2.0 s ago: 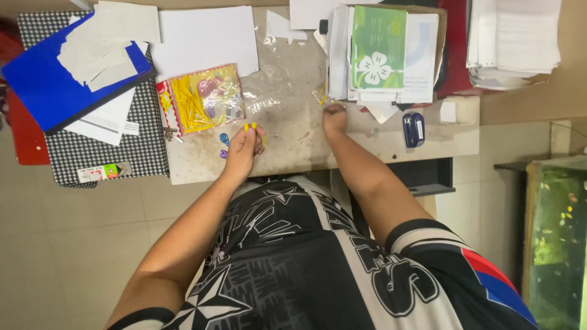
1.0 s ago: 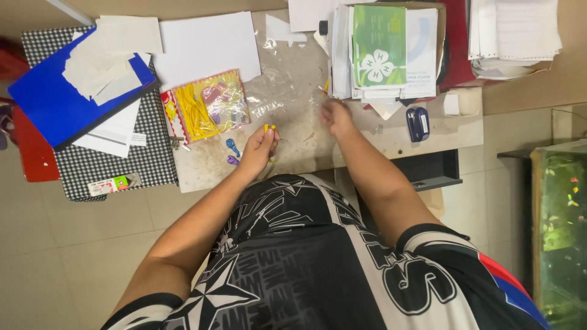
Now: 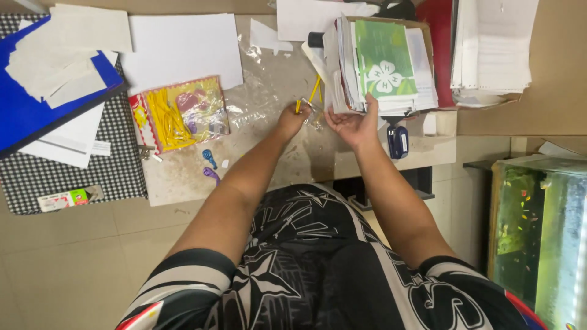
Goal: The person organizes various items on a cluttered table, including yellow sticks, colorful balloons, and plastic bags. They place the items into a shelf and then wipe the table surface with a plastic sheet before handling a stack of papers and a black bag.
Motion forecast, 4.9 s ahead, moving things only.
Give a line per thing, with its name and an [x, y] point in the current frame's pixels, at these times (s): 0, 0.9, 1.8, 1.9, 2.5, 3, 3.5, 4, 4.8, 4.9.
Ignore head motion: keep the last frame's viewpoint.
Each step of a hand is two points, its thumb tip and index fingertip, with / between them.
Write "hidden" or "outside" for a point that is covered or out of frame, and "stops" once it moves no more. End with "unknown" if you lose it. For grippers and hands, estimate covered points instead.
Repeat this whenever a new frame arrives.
bunch of long yellow balloons: [298, 106] [274, 126] [279, 125] [276, 132] [272, 126] [263, 112] [239, 130] [230, 123] [276, 112] [278, 111]
paper stack with green clover booklet: [381, 66] [376, 54] [376, 61] [377, 62] [381, 56] [381, 62] [386, 54] stops
small clear plastic wrapper: [312, 114] [312, 114] [312, 114] [312, 114] [312, 114] [312, 114] [302, 106] [307, 105] stops
left hand: [310, 109]/[309, 107] [320, 95]/[304, 77] [278, 134]/[277, 133] [275, 141]/[274, 142] [293, 96]/[290, 87] [275, 91]/[270, 91] [235, 117]/[245, 117] [223, 109]/[233, 107] [271, 107]/[279, 121] [277, 114]/[281, 128]
right hand: [368, 94]/[340, 99] [363, 90]/[336, 98] [366, 92]/[337, 101] [367, 93]/[339, 100] [359, 87]/[334, 92] [358, 88]/[334, 94] [301, 130]/[305, 115] [298, 128]/[296, 116] [277, 124]/[277, 116] [282, 121]/[281, 114]

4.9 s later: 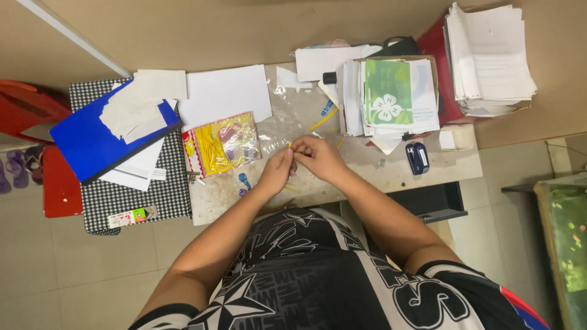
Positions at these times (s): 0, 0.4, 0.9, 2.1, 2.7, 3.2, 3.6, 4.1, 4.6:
bunch of long yellow balloons: [291, 148] [297, 148] [299, 146] [264, 156] [262, 152] [286, 156] [287, 156] [286, 153] [267, 139]
paper stack with green clover booklet: [389, 95] [389, 95] [389, 95] [389, 95] [389, 95] [389, 95] [389, 95] [375, 99] [377, 93]
left hand: [290, 151]/[295, 163] [303, 151]/[304, 162] [307, 148]/[310, 157] [270, 152]/[276, 159] [269, 149]/[273, 154] [296, 159]/[300, 159] [298, 155]/[297, 160] [296, 148]/[296, 153] [268, 121]/[270, 127]
right hand: [294, 156]/[293, 151] [346, 149]/[337, 135] [350, 147]/[342, 133] [282, 145]/[280, 144] [310, 149]/[311, 147] [294, 160]/[294, 157] [358, 139]/[355, 141] [371, 141]/[361, 140] [376, 137]/[361, 133]

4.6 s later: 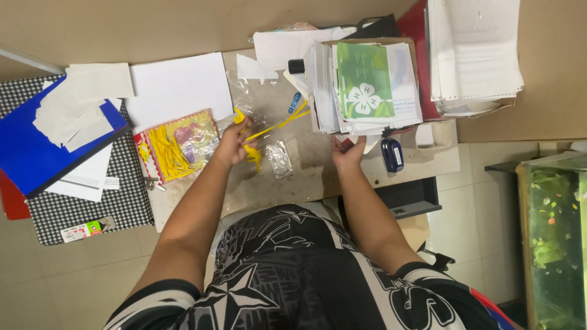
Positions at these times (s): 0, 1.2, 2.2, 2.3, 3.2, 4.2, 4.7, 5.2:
bunch of long yellow balloons: [246, 138] [263, 149] [236, 188] [235, 183] [237, 164] [234, 183] [187, 154] [177, 152]
paper stack with green clover booklet: [365, 85] [367, 83] [362, 86] [363, 87] [378, 87] [357, 90] stops
left hand: [245, 118]/[248, 124] [288, 148]/[287, 143] [239, 193]/[243, 187] [239, 187]/[244, 182] [237, 162]/[237, 161] [243, 186]/[242, 180] [188, 147]/[200, 158] [167, 143]/[187, 146]
right hand: [364, 130]/[348, 125] [367, 128]/[349, 126] [357, 131]/[343, 135] [350, 139]/[340, 141] [327, 77]/[319, 83] [263, 101]/[262, 98] [225, 124]/[218, 135] [190, 141]/[185, 133]

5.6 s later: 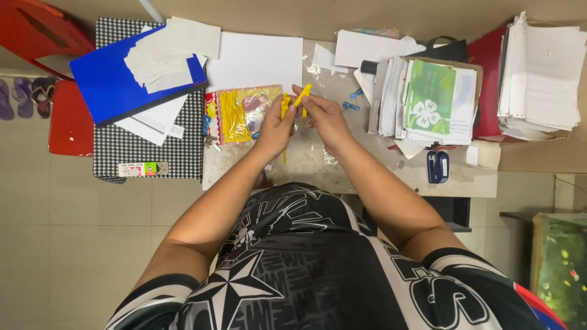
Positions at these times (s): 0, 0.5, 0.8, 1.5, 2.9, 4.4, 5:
bunch of long yellow balloons: [290, 105] [322, 91] [317, 118] [302, 149] [291, 138] [247, 139] [246, 137]
left hand: [293, 106]/[297, 103] [331, 101]/[335, 100] [306, 72]/[314, 84] [336, 168]/[312, 129] [291, 148]/[267, 120] [245, 137]/[250, 138] [248, 136]/[251, 139]
right hand: [304, 101]/[294, 93] [325, 106]/[343, 68] [322, 130]/[312, 132] [306, 153]/[302, 149] [292, 132]/[284, 137] [289, 113]/[285, 111] [267, 117]/[251, 116]

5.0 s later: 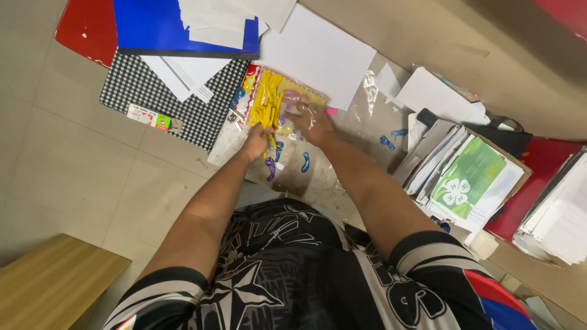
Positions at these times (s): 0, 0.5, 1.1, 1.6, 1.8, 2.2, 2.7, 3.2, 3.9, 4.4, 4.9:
bunch of long yellow balloons: [267, 126] [323, 137] [326, 146] [308, 110] [308, 110] hidden hidden hidden hidden hidden hidden
yellow printed balloon packet: [283, 104] [279, 105] [265, 103] [301, 118] [305, 121] [310, 127] [345, 130] [317, 135] [448, 181] outside outside
left hand: [269, 127]/[271, 130] [309, 155]/[311, 144] [301, 129]/[290, 120] [311, 151]/[309, 147] [317, 150]/[312, 146] [322, 145]/[316, 144] [333, 144]/[332, 146] [292, 152]/[293, 142] [386, 173]/[399, 154] [552, 225]/[570, 204] [584, 209]/outside
right hand: [300, 124]/[285, 114] [316, 144]/[305, 139] [332, 130]/[324, 135] [305, 107]/[302, 112] [301, 109]/[300, 114] [327, 130]/[322, 121] [331, 157]/[347, 138] [326, 175]/[335, 155] [440, 224]/[478, 203] [583, 271]/outside outside

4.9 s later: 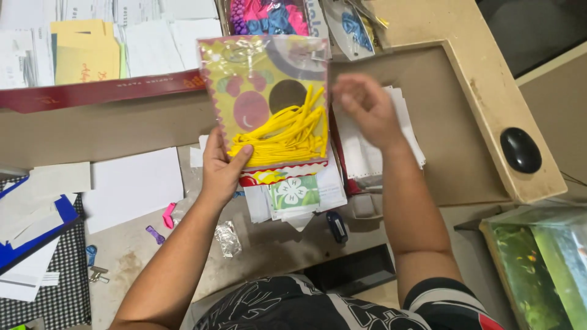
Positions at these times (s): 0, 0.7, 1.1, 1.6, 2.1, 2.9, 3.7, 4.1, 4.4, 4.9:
yellow printed balloon packet: [268, 108] [299, 23] outside [340, 2] [337, 22] hidden hidden hidden hidden hidden
clear and gold balloon bag: [353, 26] outside outside outside [374, 15] [83, 184] [124, 196] [159, 208] [160, 227] [136, 185]
left hand: [250, 146]/[241, 123] [278, 55]/[256, 23] outside outside [305, 105]/[300, 92] [79, 225]/[66, 195] [123, 252]/[83, 235] [137, 233]/[132, 224] [118, 265]/[139, 254] [150, 268]/[156, 259]
right hand: [342, 101]/[342, 79] [402, 20]/[400, 3] [408, 1]/outside [401, 4]/[399, 8] [374, 14]/outside [153, 231]/[114, 200] [156, 208]/[151, 197] [181, 206]/[186, 191] [193, 225]/[179, 227] [179, 187]/[158, 185]

